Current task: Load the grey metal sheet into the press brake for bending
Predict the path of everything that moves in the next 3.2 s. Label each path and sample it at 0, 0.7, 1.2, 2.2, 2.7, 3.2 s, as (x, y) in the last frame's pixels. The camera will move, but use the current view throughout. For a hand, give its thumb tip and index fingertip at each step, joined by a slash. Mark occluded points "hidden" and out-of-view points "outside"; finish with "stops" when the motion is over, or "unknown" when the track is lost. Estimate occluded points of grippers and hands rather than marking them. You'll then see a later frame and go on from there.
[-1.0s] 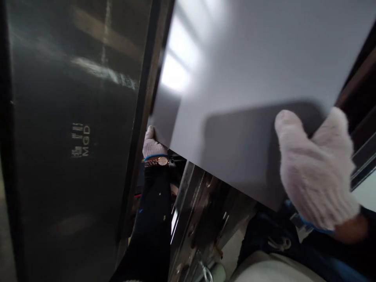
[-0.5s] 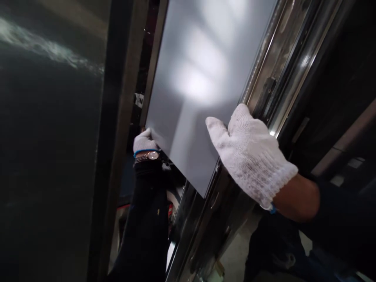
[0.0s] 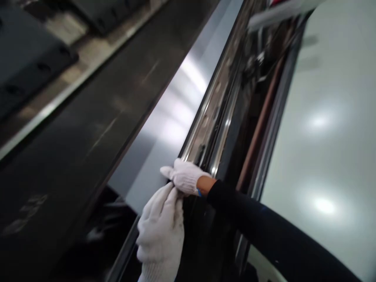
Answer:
long grey metal sheet: (182, 102) (192, 91) (199, 85) (197, 89) stops
left hand: (181, 199)/(179, 184) (198, 193)/(175, 175) (193, 197)/(183, 180) (196, 189)/(187, 174) unknown

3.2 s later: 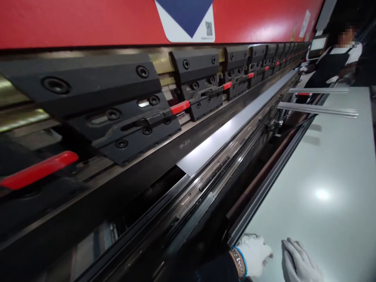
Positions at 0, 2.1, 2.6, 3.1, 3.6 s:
left hand: (270, 270)/(272, 259) (280, 276)/(280, 261) (279, 273)/(279, 260) stops
right hand: (287, 263)/(284, 246) (298, 259)/(293, 243) stops

